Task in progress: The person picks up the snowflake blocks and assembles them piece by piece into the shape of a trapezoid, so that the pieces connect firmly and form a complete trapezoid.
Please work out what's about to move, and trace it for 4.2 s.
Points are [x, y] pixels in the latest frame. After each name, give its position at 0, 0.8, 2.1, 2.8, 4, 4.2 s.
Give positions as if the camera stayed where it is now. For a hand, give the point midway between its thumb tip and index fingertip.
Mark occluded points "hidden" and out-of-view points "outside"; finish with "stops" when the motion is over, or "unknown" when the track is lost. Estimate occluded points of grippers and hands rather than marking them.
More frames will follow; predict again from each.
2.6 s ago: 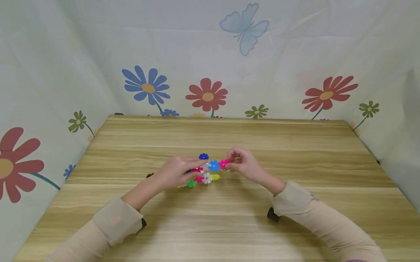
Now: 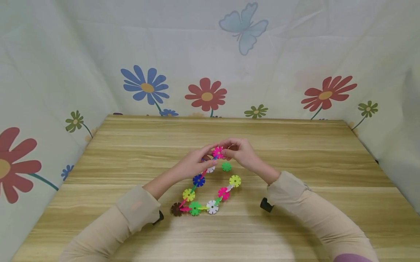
multicolored snowflake block assembly: [199, 180] [187, 179] [184, 179] [195, 179] [204, 183] [204, 183]
green snowflake block: [226, 167] [226, 167] [228, 166] [232, 158] [213, 153] [211, 155]
left hand: [215, 151] [194, 146] [185, 147] [191, 147] [198, 150] [199, 150]
right hand: [216, 148] [224, 158] [224, 166] [229, 157] [212, 153] [209, 154]

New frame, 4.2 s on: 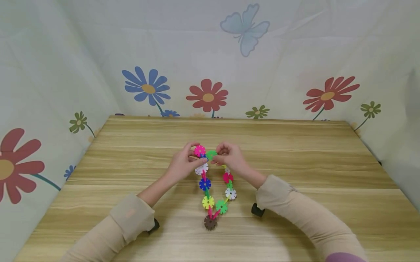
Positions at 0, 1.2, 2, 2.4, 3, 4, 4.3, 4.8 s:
multicolored snowflake block assembly: [205, 184] [208, 186] [213, 188] [209, 188] [190, 179] [162, 169] [163, 172] [173, 177]
green snowflake block: [211, 156] [210, 158] [214, 157] [214, 159] [198, 151] [166, 142] [169, 144] [178, 149]
white snowflake block: [200, 170] [200, 170] [200, 170] [200, 170] [200, 170] [199, 171] [204, 170] [224, 173]
dark blue snowflake block: [205, 158] [205, 158] [205, 158] [205, 158] [205, 158] [204, 158] [208, 159] [223, 161]
left hand: [200, 150] [202, 152] [207, 154] [207, 153] [190, 144] [158, 135] [161, 138] [170, 143]
right hand: [210, 155] [208, 160] [211, 160] [209, 161] [213, 154] [199, 174] [204, 174] [220, 175]

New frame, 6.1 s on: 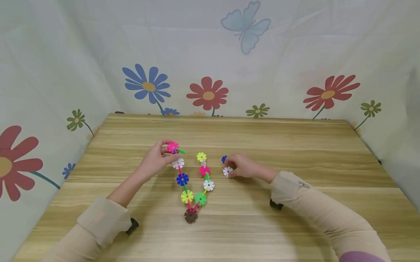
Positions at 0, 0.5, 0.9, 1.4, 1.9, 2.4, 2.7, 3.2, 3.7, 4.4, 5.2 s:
multicolored snowflake block assembly: [182, 179] [186, 180] [188, 181] [190, 180] [191, 182] [193, 181] [193, 183] [197, 181] [199, 183] [207, 188] [203, 188]
green snowflake block: [181, 151] [181, 152] [182, 152] [187, 153] [193, 154] [194, 155] [194, 156] [197, 155] [198, 156] [193, 162] [188, 161]
white snowflake block: [228, 172] [230, 169] [224, 161] [211, 157] [204, 157] [204, 159] [205, 159] [206, 159] [207, 159] [202, 162] [198, 161]
left hand: [175, 147] [174, 150] [175, 150] [180, 150] [184, 151] [185, 153] [187, 154] [189, 154] [190, 154] [196, 155] [192, 160]
right hand: [222, 171] [225, 167] [220, 159] [208, 154] [202, 155] [201, 157] [202, 157] [203, 157] [204, 157] [199, 158] [208, 153]

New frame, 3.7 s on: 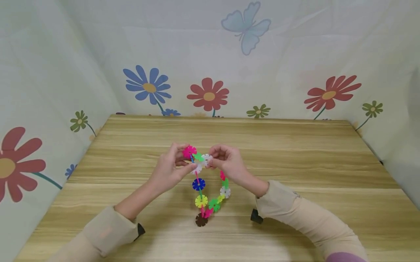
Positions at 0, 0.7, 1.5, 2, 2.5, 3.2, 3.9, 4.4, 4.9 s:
multicolored snowflake block assembly: [199, 184] [207, 189] [203, 189] [199, 185] [198, 185] [198, 185] [199, 185] [203, 184] [205, 184]
green snowflake block: [198, 157] [193, 163] [188, 162] hidden hidden hidden hidden hidden hidden
white snowflake block: [207, 160] [202, 163] [197, 162] [192, 160] [191, 160] [191, 160] [193, 159] [198, 158] [199, 158]
dark blue snowflake block: [225, 161] [225, 161] [225, 161] [225, 161] [226, 161] [226, 160] [229, 160] [225, 153] [216, 155]
right hand: [204, 158] [199, 159] [208, 154] [219, 154] [223, 158] [222, 159] [225, 159] [222, 151] [214, 153]

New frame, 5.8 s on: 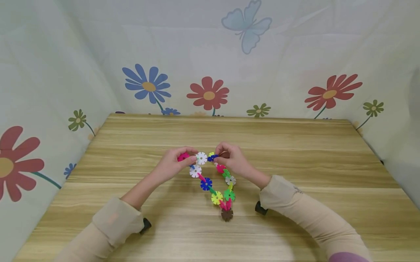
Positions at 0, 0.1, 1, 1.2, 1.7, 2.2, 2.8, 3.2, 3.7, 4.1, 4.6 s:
multicolored snowflake block assembly: [207, 184] [207, 184] [210, 187] [212, 188] [219, 190] [219, 190] [218, 189] [218, 188] stops
white snowflake block: [201, 158] [201, 158] [204, 160] [206, 161] [206, 166] [205, 167] [204, 166] stops
left hand: [195, 154] [195, 154] [198, 156] [199, 157] [204, 163] stops
right hand: [211, 157] [211, 157] [210, 160] [211, 160] [211, 163] [212, 161] [214, 155] [211, 158] [214, 154] [217, 150] [217, 148]

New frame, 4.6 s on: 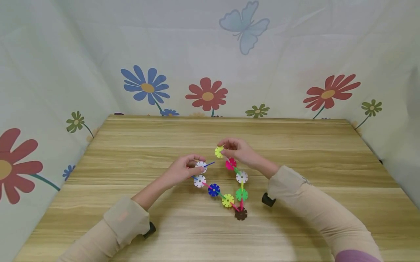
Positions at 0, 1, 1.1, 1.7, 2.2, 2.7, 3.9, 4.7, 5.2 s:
multicolored snowflake block assembly: [214, 190] [210, 192] [210, 192] [209, 193] [212, 194] [213, 193] [208, 176] [211, 174] [217, 174]
white snowflake block: [201, 166] [199, 165] [199, 165] [200, 166] [202, 167] [203, 167] [189, 160] [191, 161] [195, 167]
dark blue snowflake block: [209, 164] [208, 163] [208, 163] [208, 163] [210, 165] [212, 166] [194, 154] [195, 154] [197, 161]
left hand: [202, 164] [201, 163] [200, 163] [201, 163] [204, 164] [206, 165] [193, 158] [195, 160] [198, 163]
right hand: [216, 149] [213, 154] [213, 155] [212, 158] [213, 158] [212, 159] [226, 161] stops

